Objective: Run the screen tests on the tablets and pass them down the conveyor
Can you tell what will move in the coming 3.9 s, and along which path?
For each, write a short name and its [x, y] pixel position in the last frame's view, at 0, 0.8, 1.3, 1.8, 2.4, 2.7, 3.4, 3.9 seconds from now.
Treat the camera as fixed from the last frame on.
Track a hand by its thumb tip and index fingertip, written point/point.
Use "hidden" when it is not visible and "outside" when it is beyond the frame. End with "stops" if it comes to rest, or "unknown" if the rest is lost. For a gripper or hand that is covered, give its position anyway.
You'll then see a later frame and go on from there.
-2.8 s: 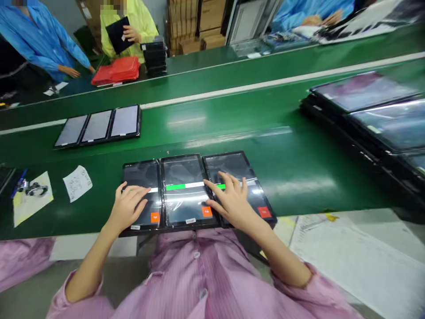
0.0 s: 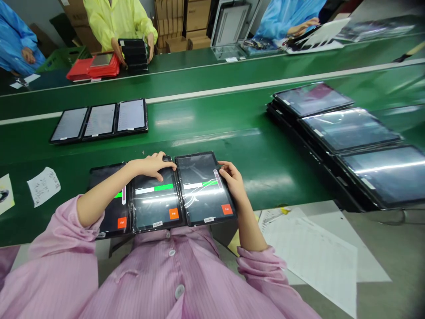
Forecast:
left hand: [161, 180]/[173, 170] [85, 217]/[83, 210] [86, 226]/[85, 220] [95, 225]/[89, 217] [140, 230]/[135, 220] [137, 233]/[128, 223] [142, 241]/[139, 224] [126, 164]/[129, 163]
right hand: [219, 169]/[218, 164] [219, 169]/[218, 164] [189, 229]/[190, 205] [184, 224]/[185, 212] [193, 230]/[195, 213] [203, 223]/[202, 208] [198, 222]/[194, 214] [216, 162]/[214, 157]

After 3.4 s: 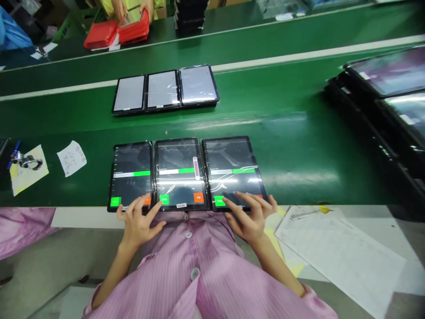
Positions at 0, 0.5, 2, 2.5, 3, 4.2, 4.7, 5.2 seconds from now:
black tray of three tablets: [179, 174] [179, 174] [179, 174] [181, 180] [281, 154] outside stops
black tray of three tablets: [163, 90] [163, 90] [163, 90] [163, 90] [163, 90] [163, 90] [262, 58] [222, 132]
left hand: [164, 220]/[161, 204] [149, 143]/[151, 143] [201, 154]/[200, 146] unknown
right hand: [225, 210]/[221, 202] [251, 148]/[247, 142] [255, 149]/[249, 146] [266, 182]/[245, 175] [412, 262]/[384, 243] unknown

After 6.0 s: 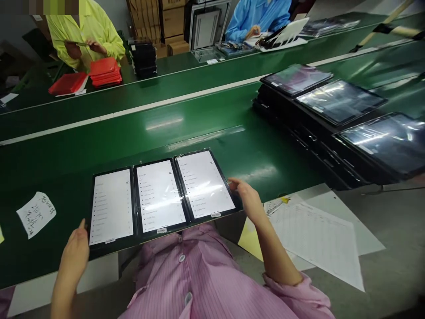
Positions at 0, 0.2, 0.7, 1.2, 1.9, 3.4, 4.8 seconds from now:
left hand: [85, 224]/[86, 218] [137, 218]/[130, 205] [119, 223]/[95, 209] [150, 218]/[137, 202] [93, 226]/[79, 216] [100, 229]/[92, 217] [122, 210]/[124, 195]
right hand: [235, 185]/[224, 179] [194, 210]/[188, 196] [231, 197]/[221, 184] [198, 202]/[192, 192] unknown

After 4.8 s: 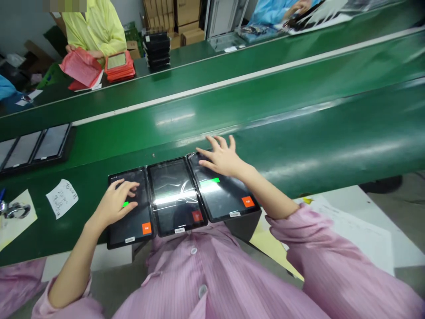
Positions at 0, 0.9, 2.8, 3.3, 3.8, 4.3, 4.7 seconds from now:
left hand: [138, 201]/[139, 187] [129, 169]/[129, 167] [181, 162]/[182, 156] [142, 170]/[144, 167] [114, 191]/[123, 182] [115, 183]/[122, 173] [132, 219]/[138, 206]
right hand: [197, 165]/[194, 156] [200, 166]/[195, 153] [221, 141]/[220, 145] [219, 146]/[226, 138] [226, 171]/[223, 159] [185, 180]/[185, 161] [190, 208]/[185, 188]

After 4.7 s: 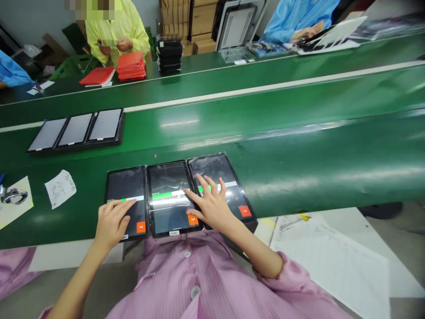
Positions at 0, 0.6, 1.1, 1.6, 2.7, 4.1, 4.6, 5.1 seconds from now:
left hand: [128, 214]/[135, 203] [145, 179]/[145, 167] [143, 180]/[142, 169] [144, 176]/[140, 169] [172, 184]/[186, 175] [127, 237]/[117, 226] [154, 239]/[151, 224] [152, 242]/[151, 226]
right hand: [187, 210]/[184, 189] [240, 174]/[235, 167] [235, 173]/[232, 170] [234, 172]/[231, 166] [235, 172]/[231, 166] [205, 229]/[199, 211] stops

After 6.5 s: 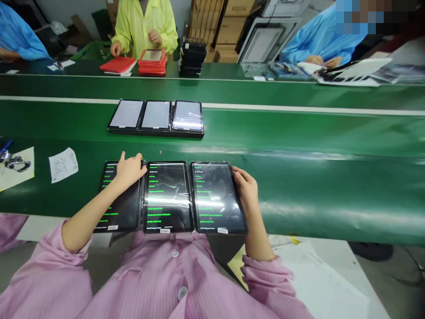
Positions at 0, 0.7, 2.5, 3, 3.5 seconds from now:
black tray of three tablets: [168, 197] [168, 197] [165, 139] [166, 113] [166, 113]
black tray of three tablets: [157, 116] [157, 116] hidden hidden [216, 189]
left hand: [145, 165]/[142, 160] [179, 172]/[189, 167] [163, 161]/[173, 150] [195, 158]/[195, 153] [136, 193]/[136, 205]

